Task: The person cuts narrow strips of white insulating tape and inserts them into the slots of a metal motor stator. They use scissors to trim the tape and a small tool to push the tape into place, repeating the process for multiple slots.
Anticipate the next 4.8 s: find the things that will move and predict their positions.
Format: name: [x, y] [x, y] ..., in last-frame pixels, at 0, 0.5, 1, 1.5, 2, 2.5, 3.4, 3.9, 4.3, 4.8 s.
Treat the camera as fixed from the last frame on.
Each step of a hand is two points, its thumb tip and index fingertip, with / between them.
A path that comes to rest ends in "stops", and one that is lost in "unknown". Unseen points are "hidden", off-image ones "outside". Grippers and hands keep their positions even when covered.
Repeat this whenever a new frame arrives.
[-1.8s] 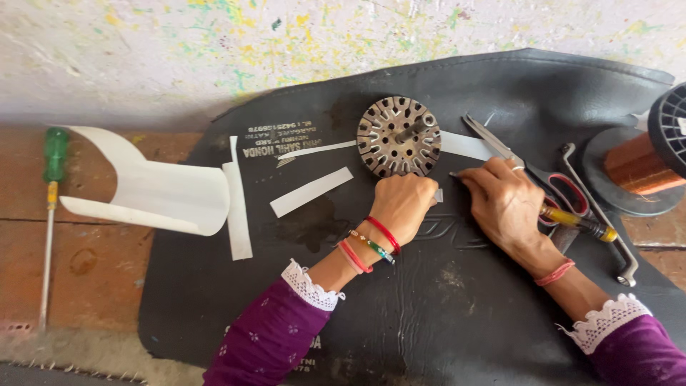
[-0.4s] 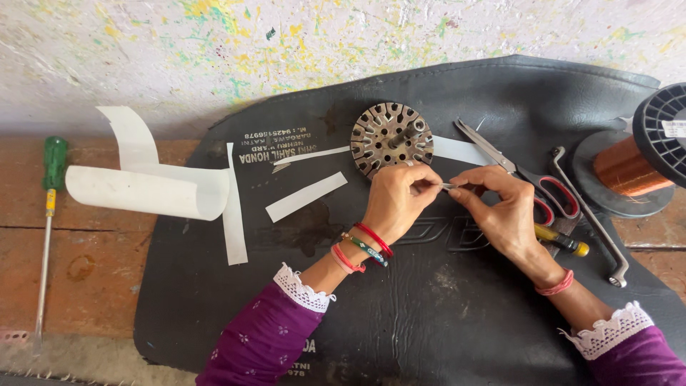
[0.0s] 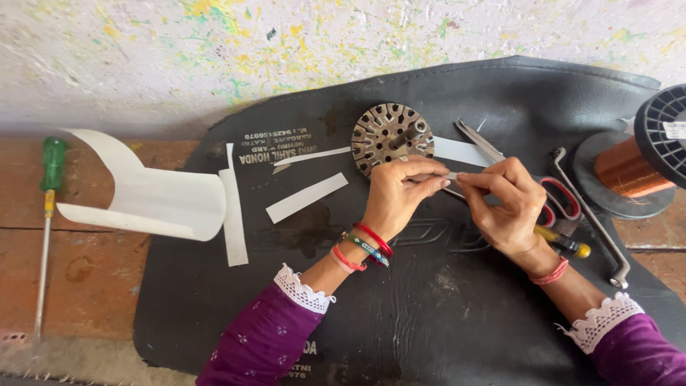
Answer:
left hand: [444, 181]/[445, 169] [444, 180]/[449, 166] [444, 186]/[450, 175] [443, 180]/[443, 174] [447, 184]/[446, 179] [448, 184]/[452, 175] [439, 178]/[441, 174] [437, 176]/[439, 173] [440, 178]/[442, 172] [387, 104]/[374, 93]
right hand: [462, 181]/[465, 175] [466, 171]/[467, 172] [464, 175]/[468, 175] [454, 182]/[457, 170] [459, 183]/[461, 178] [462, 182]/[463, 179] [452, 185]/[452, 166] [446, 191]/[449, 170] [450, 183]/[452, 173] [467, 169]/[467, 164]

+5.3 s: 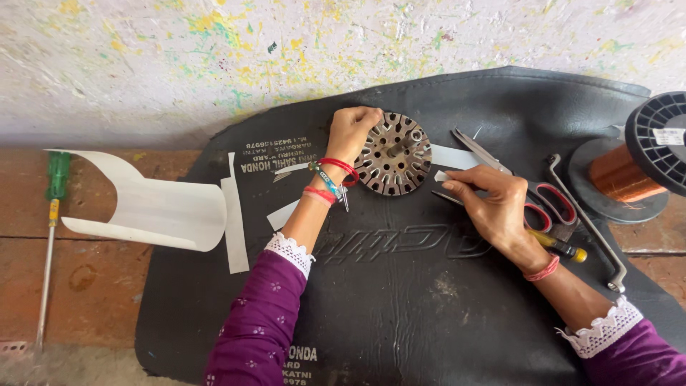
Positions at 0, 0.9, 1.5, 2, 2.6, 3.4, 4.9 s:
small white insulating tape piece: [441, 176] [439, 177] [455, 160] [433, 136] [425, 140] [425, 149] hidden
round metal motor stator with shaft: [391, 153] [393, 152] [396, 145] [406, 157] stops
left hand: [379, 112]/[381, 117] [385, 112]/[381, 119] [377, 108]/[383, 109] [409, 130]/[408, 137] [412, 136]/[407, 144] [408, 142]/[407, 148] [398, 139]/[404, 127]
right hand: [448, 182]/[450, 173] [444, 185]/[446, 174] [459, 163]/[459, 157] [440, 144]/[439, 136] [435, 142]/[436, 141] [421, 157]/[436, 151] [430, 153]/[436, 118]

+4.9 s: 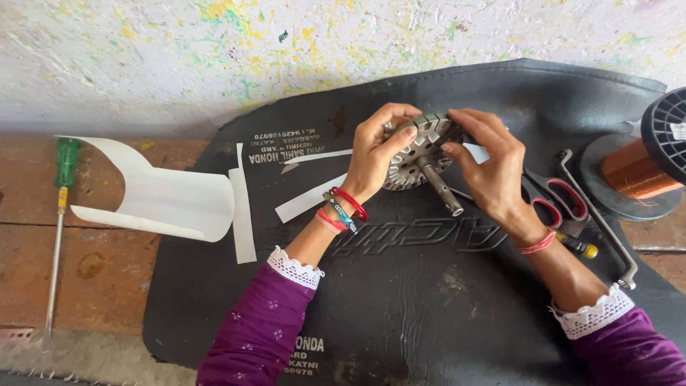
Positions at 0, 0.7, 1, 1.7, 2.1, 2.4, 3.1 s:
round metal motor stator with shaft: [419, 151] [417, 148] [417, 148] [415, 142] [414, 142] [412, 142] [402, 136]
left hand: [412, 131]/[418, 119] [425, 139]/[417, 117] [427, 142]/[417, 117] [406, 122]/[405, 110] [413, 128]/[405, 107] [398, 115]/[404, 106] [345, 140]/[343, 145]
right hand: [444, 146]/[452, 110] [442, 149]/[442, 110] [442, 150]/[442, 110] [452, 149]/[453, 105] [452, 150]/[450, 109] [452, 151]/[455, 106] [481, 151]/[475, 136]

